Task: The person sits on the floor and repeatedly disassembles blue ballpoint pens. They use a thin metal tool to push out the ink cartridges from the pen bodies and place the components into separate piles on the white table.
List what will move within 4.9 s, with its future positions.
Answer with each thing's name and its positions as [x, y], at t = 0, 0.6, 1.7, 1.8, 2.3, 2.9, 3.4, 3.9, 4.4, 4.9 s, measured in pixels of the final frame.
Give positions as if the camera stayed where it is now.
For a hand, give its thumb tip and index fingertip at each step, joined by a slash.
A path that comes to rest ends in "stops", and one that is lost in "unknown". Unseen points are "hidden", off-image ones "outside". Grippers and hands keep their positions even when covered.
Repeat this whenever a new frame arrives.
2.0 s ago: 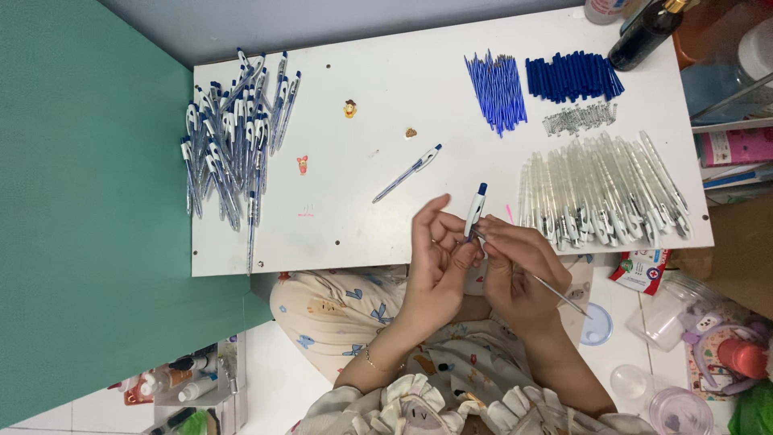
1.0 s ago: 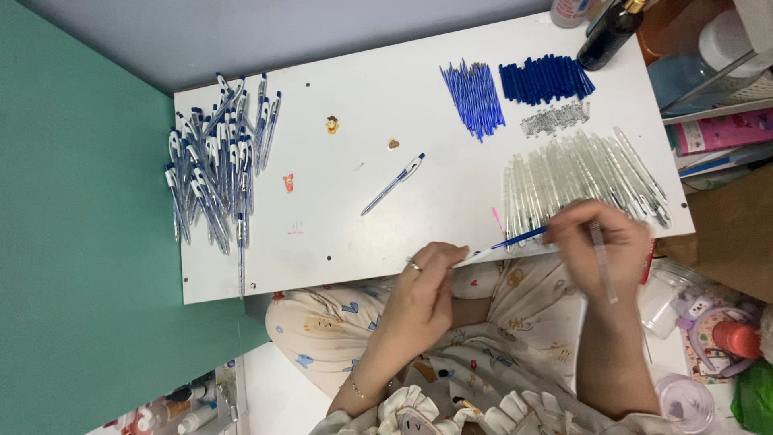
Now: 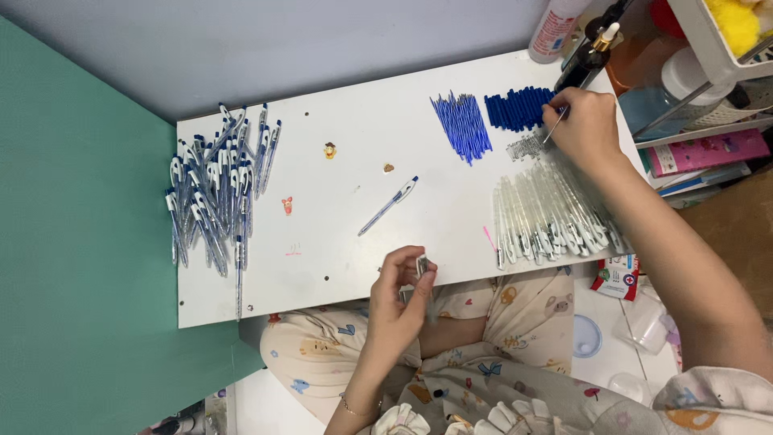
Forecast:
thin metal tool: [556, 126] [526, 283] [598, 154] [562, 118] [598, 118] [630, 239] [625, 234] [633, 239] [557, 279] [562, 287]
clear pen with white clip: [422, 266] [496, 254] hidden hidden hidden [616, 182] stops
clear pen with white clip: [389, 205] [389, 205] [389, 205] [389, 205] [389, 205] [389, 205] [399, 196] [428, 210] [472, 257] [480, 268]
dark blue pen plunger: [415, 179] [415, 179] [415, 179] [415, 179] [415, 179] [415, 179] [421, 175] [431, 173] [475, 210] [487, 223]
blue ink refill: hidden [477, 259] [469, 245] [457, 237] [432, 174] [435, 122] hidden hidden hidden hidden
left hand: [429, 275]/[423, 253] [452, 260]/[460, 249] [453, 267]/[459, 263] [452, 268]/[454, 267] [431, 208]/[431, 208] [443, 137]/[438, 142] [392, 218]/[380, 207] [419, 228]/[422, 207] [472, 278]/[485, 255] [482, 293]/[495, 270]
right hand: [546, 106]/[549, 103] [492, 260]/[487, 234] [561, 147]/[558, 150] [546, 140]/[556, 137] [588, 129]/[589, 117] [616, 226]/[611, 210] [615, 226]/[607, 208] [623, 215]/[624, 196] [540, 272]/[510, 271] [525, 278]/[506, 275]

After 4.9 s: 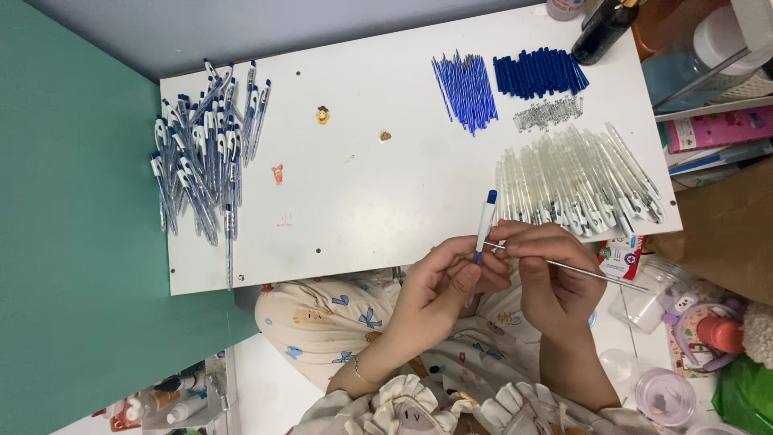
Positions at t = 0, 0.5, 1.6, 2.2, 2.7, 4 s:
thin metal tool: [568, 267] [570, 284] [591, 274] [620, 147] [522, 54] [513, 170]
clear pen with white clip: [481, 245] [486, 254] [490, 300] [471, 269] [414, 234] [400, 188]
dark blue pen plunger: [492, 197] [501, 210] [543, 253] [557, 137] [522, 63] hidden
blue ink refill: hidden hidden [487, 302] [525, 184] [467, 145] [462, 162]
left hand: [482, 269]/[498, 246] [482, 274]/[491, 258] [473, 311]/[498, 317] [461, 291]/[474, 274] [425, 247]/[432, 224] [416, 191]/[412, 181]
right hand: [529, 256]/[509, 252] [533, 269]/[512, 265] [548, 249]/[532, 248] [571, 101]/[561, 127] [520, 27]/[518, 39] [489, 165]/[487, 163]

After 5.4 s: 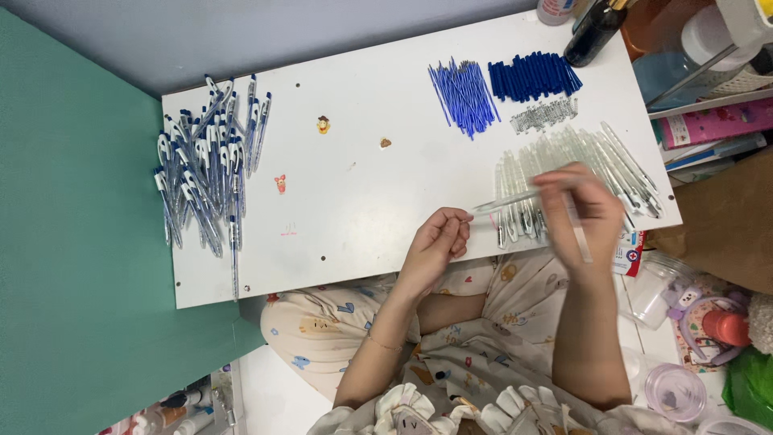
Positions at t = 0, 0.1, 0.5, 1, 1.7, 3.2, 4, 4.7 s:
thin metal tool: [576, 224] [631, 226] [633, 190] [636, 172] [622, 173] [608, 215] [588, 225] [552, 248]
clear pen with white clip: [519, 198] [596, 188] [623, 143] [623, 143] [623, 143] hidden hidden hidden
bunch of blue pens: hidden hidden hidden hidden hidden [232, 176] [359, 194] [349, 196]
left hand: [455, 218]/[470, 216] [464, 213]/[476, 209] [505, 124]/[497, 131] [513, 120]/[510, 128] [281, 191]/[279, 183] [230, 184]/[210, 176] [338, 203]/[338, 192] [417, 235]/[399, 216]
right hand: [541, 178]/[532, 180] [615, 167]/[596, 182] [604, 167]/[617, 156] [614, 159]/[620, 151] [597, 166]/[612, 148] [612, 195]/[612, 178] [584, 204]/[587, 190] [522, 231]/[507, 229]

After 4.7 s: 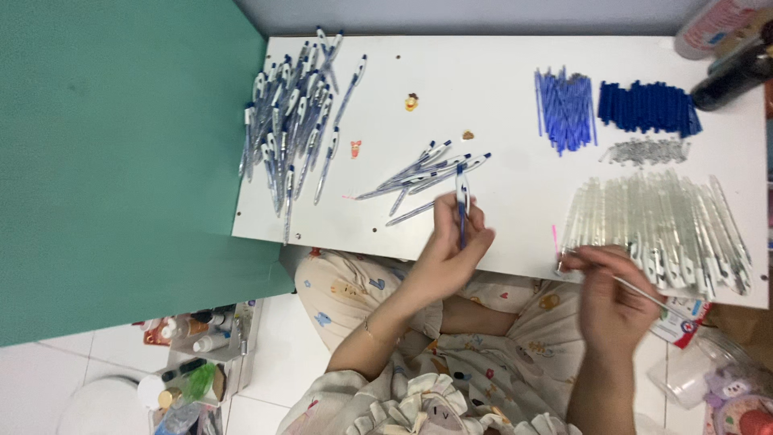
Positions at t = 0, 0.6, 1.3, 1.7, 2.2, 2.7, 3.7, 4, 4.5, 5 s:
thin metal tool: [628, 285] [589, 298] [671, 344] [665, 345] [645, 203] [634, 122] outside [621, 306] [702, 303] [641, 138]
clear pen with white clip: [463, 208] [497, 266] [504, 283] [515, 308] [489, 276] [479, 286] [758, 274] [747, 221] stops
dark blue pen plunger: [460, 169] [521, 215] [546, 249] [587, 303] [676, 122] [636, 105] hidden hidden hidden hidden
blue ink refill: hidden hidden hidden hidden hidden [489, 295] [543, 266] [555, 266] [542, 144] [541, 94]
left hand: [488, 230]/[475, 206] [504, 273]/[533, 244] [520, 291]/[546, 271] [529, 318]/[550, 299] [492, 287]/[506, 276] [472, 259]/[482, 245] [513, 276]/[525, 276] [520, 272]/[533, 273] [532, 156]/[529, 156] [540, 118]/[531, 113]
right hand: [600, 258]/[583, 252] [547, 278]/[544, 276] [633, 292]/[608, 270] [607, 292]/[609, 300] [666, 125]/[669, 123] [625, 114]/[635, 105] outside [560, 269]/[571, 253] [643, 243]/[663, 244] [645, 155]/[648, 149]

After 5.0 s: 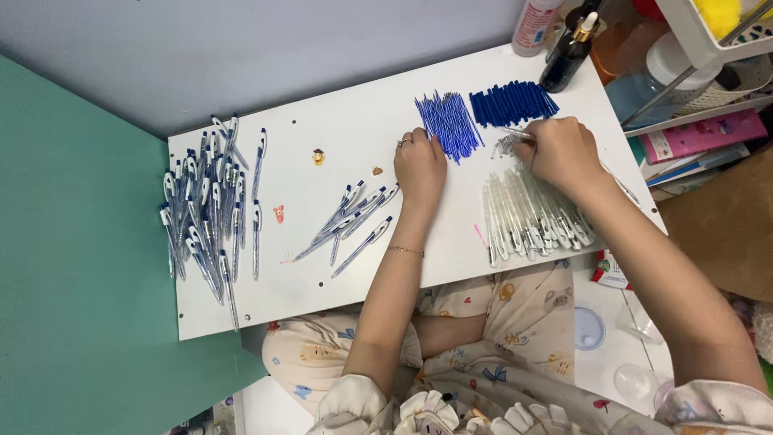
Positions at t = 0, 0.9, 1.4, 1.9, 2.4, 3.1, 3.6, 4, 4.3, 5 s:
thin metal tool: [517, 133] [582, 222] [549, 291] [532, 310] [543, 321] [542, 330] [549, 308] [643, 251] [555, 109] [599, 192]
clear pen with white clip: [362, 248] [377, 239] [442, 272] [450, 296] [458, 301] [457, 305] [476, 326] [451, 312] [438, 311] [455, 269]
dark blue pen plunger: [389, 219] [396, 226] [431, 223] [443, 245] [464, 249] [461, 253] [504, 308] [578, 228] [536, 118] hidden
blue ink refill: [424, 121] [421, 137] stops
left hand: [433, 140]/[425, 137] [380, 244]/[378, 236] [429, 254]/[446, 235] [437, 278]/[460, 254] [450, 290]/[473, 271] [449, 298]/[461, 271] [484, 325]/[496, 309] [450, 318]/[466, 288] [437, 310]/[450, 300] [403, 277]/[409, 263]
right hand: [525, 146]/[527, 140] [569, 214]/[566, 201] [579, 277]/[496, 265] [498, 304]/[485, 299] [498, 299]/[488, 304] [508, 321]/[489, 312] [508, 302]/[498, 298] [584, 206]/[584, 210] [531, 115]/[531, 121] [487, 263]/[466, 217]

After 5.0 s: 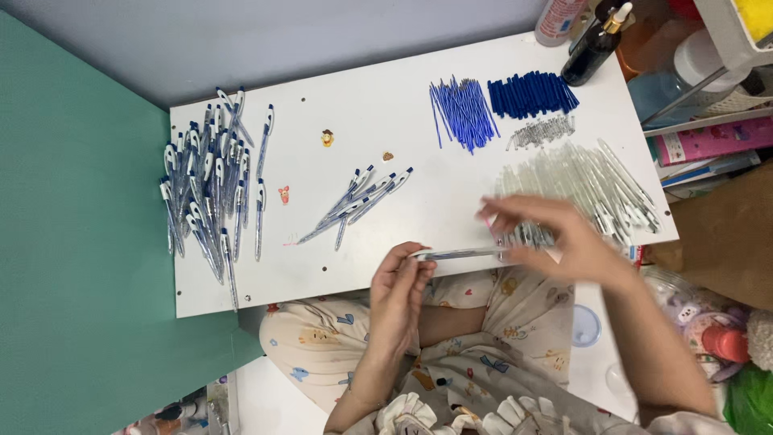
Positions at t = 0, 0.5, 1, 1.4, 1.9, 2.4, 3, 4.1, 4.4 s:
thin metal tool: [620, 183] [666, 279] [572, 277] [592, 137] [561, 113] [619, 225] [587, 217] [541, 295] [537, 302]
clear pen with white clip: [465, 254] [617, 240] [629, 175] hidden hidden hidden hidden hidden hidden
clear pen with white clip: hidden hidden hidden hidden hidden [366, 201] [375, 196] [464, 250] [469, 254]
blue ink refill: [457, 254] [493, 272] [489, 264] [448, 242] [436, 172] [439, 105] [445, 116] hidden hidden
left hand: [412, 259]/[418, 246] [462, 283]/[477, 280] [457, 277]/[472, 272] [448, 272]/[453, 275] [438, 206]/[434, 216] [449, 128]/[441, 133] [386, 226]/[376, 210] [428, 279]/[424, 269] [436, 286]/[434, 274]
right hand: [500, 249]/[482, 201] [625, 214]/[597, 232] [516, 265]/[510, 239] [555, 139]/[575, 159] [544, 128]/[565, 129] [596, 218]/[600, 198] [575, 201]/[585, 189] [499, 264]/[510, 269] [496, 268]/[507, 275]

